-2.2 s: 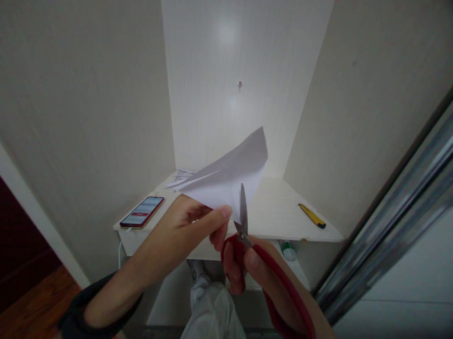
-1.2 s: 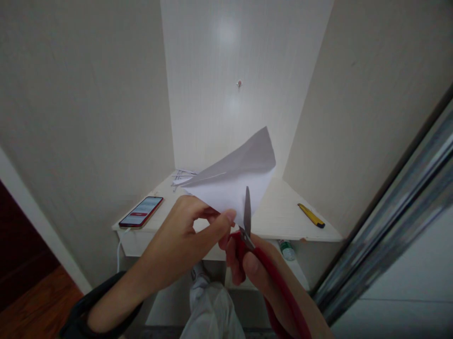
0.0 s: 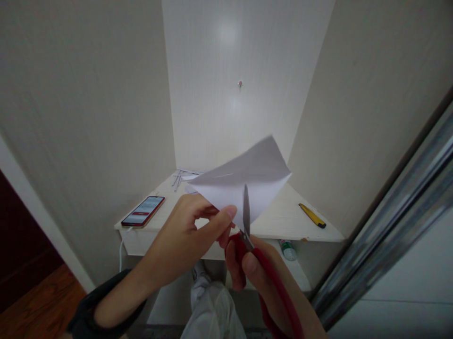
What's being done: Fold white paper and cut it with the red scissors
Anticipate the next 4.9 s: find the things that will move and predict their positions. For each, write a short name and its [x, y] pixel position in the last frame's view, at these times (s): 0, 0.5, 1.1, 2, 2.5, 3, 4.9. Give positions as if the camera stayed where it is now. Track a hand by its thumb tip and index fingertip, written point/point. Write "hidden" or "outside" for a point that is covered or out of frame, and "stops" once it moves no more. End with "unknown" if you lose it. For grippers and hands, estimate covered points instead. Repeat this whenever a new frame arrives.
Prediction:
creased white square paper: [241, 181] [242, 189] [241, 190] [244, 195] [242, 199] [242, 199] [245, 203]
left hand: [233, 206]/[225, 241] [234, 209]/[226, 243] [235, 210]/[226, 243] [238, 211]/[226, 260] [233, 208]/[223, 239] [235, 210]/[223, 246] [236, 215]/[224, 255]
right hand: [242, 253]/[231, 270] [246, 247]/[227, 269] [245, 246]/[238, 283] [245, 247]/[214, 257] [250, 241]/[216, 262] [245, 250]/[214, 262] unknown

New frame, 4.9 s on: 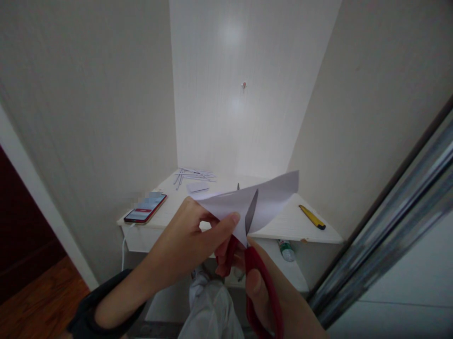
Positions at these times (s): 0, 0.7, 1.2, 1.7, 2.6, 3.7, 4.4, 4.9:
creased white square paper: [246, 203] [247, 200] [244, 193] [238, 197] [239, 203] [240, 202] [226, 190] [229, 236]
red-handled scissors: hidden hidden [251, 252] [248, 253] hidden [248, 250] [235, 269] [297, 232]
left hand: [237, 215]/[225, 252] [240, 218]/[225, 262] [233, 214]/[223, 243] [228, 201]/[218, 226] [231, 205]/[218, 229] [231, 205]/[218, 230] [218, 195]/[206, 221] unknown

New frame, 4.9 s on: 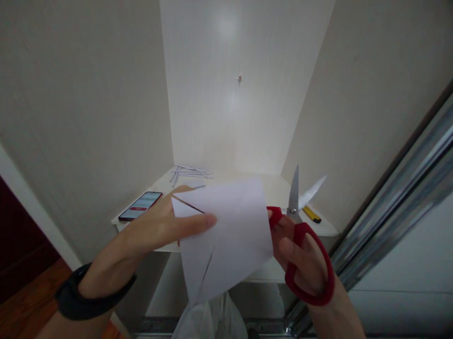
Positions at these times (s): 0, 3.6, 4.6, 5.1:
creased white square paper: [225, 233] [234, 167] stops
red-handled scissors: [294, 226] [238, 243] stops
right hand: [274, 239]/[258, 228] [254, 238]/[218, 277] [252, 237]/[218, 270] unknown

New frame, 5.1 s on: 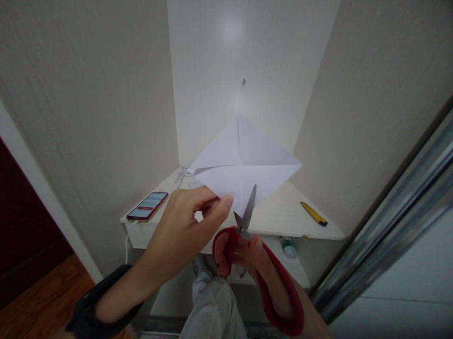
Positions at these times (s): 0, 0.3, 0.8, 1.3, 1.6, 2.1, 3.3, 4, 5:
creased white square paper: [241, 166] [241, 166] [242, 165] [241, 164] [240, 163] [238, 163] [244, 169] [245, 172] [245, 177]
left hand: [228, 196]/[215, 226] [228, 197]/[214, 228] [228, 197]/[211, 231] [230, 199]/[210, 233] [229, 198]/[211, 234] [229, 196]/[212, 231] [231, 201]/[212, 236] [232, 204]/[214, 237] [232, 201]/[215, 230]

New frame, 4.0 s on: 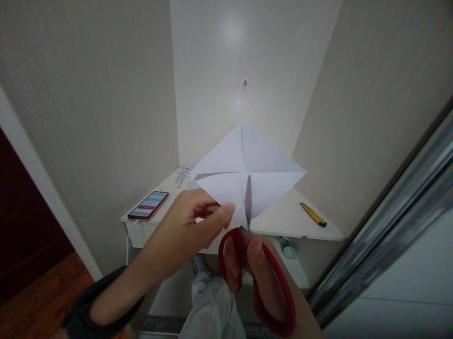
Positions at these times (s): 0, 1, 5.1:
creased white square paper: [245, 173] [245, 179] [242, 191]
left hand: [232, 205]/[214, 236] [232, 202]/[215, 230] [231, 207]/[226, 222]
right hand: [255, 239]/[233, 272] [252, 245]/[225, 273] [245, 231]/[229, 269]

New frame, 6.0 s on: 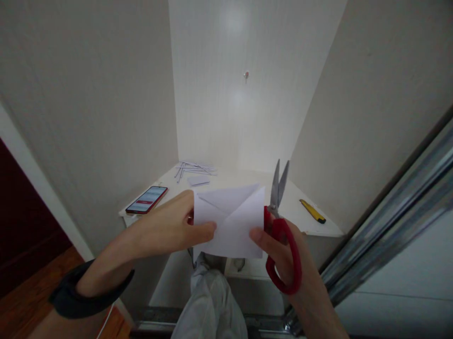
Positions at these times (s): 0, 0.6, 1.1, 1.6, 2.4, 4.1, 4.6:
creased white square paper: [229, 222] [251, 199] [231, 166] [231, 172] [232, 175] stops
red-handled scissors: [276, 222] [287, 218] [258, 233] [238, 249] [234, 245] stops
right hand: [247, 228]/[249, 232] [259, 210]/[259, 217] [264, 224]/[236, 259] [244, 248]/[225, 278] [249, 242]/[213, 271] [251, 242]/[212, 279] [250, 244]/[219, 281]

